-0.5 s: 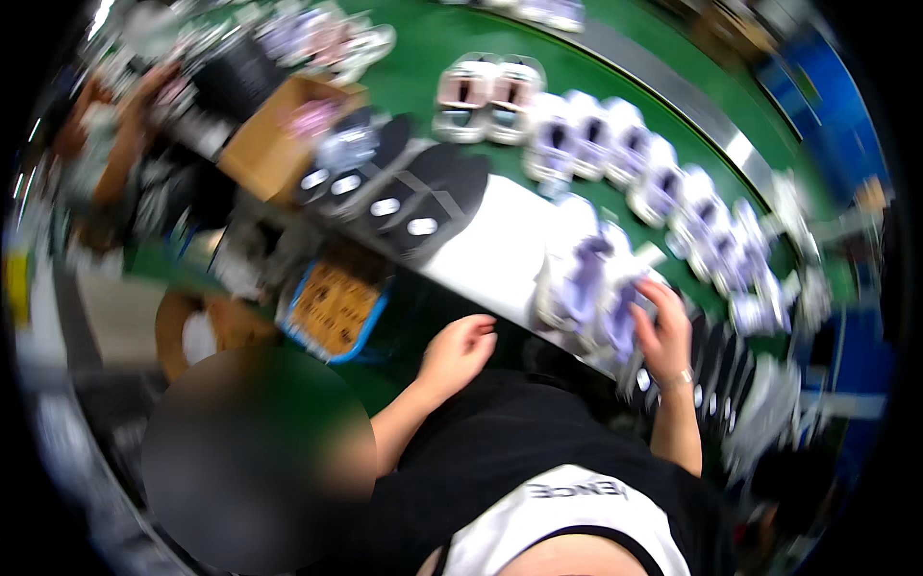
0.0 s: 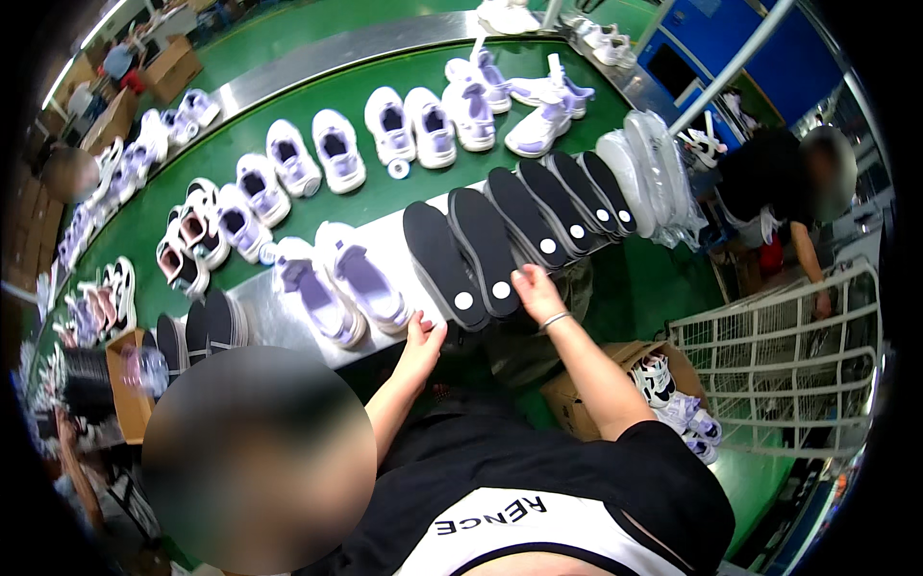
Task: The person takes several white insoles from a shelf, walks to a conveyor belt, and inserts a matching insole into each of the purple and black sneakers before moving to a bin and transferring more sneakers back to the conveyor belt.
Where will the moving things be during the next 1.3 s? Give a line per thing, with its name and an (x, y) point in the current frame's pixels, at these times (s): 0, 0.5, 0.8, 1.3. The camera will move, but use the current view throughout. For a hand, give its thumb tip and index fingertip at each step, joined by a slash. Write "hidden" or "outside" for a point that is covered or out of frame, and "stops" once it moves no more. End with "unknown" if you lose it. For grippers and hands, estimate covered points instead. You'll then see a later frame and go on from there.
stack of black insoles: (440, 264) (437, 264) (439, 285) (356, 390)
stack of black insoles: (485, 249) (481, 256) (510, 267) (442, 309)
left hand: (443, 324)/(419, 312) (447, 283)/(447, 282) (459, 327)/(461, 304) (410, 427)/(407, 389)
right hand: (513, 272)/(523, 265) (498, 279)/(488, 277) (533, 320)/(509, 286) (490, 384)/(449, 343)

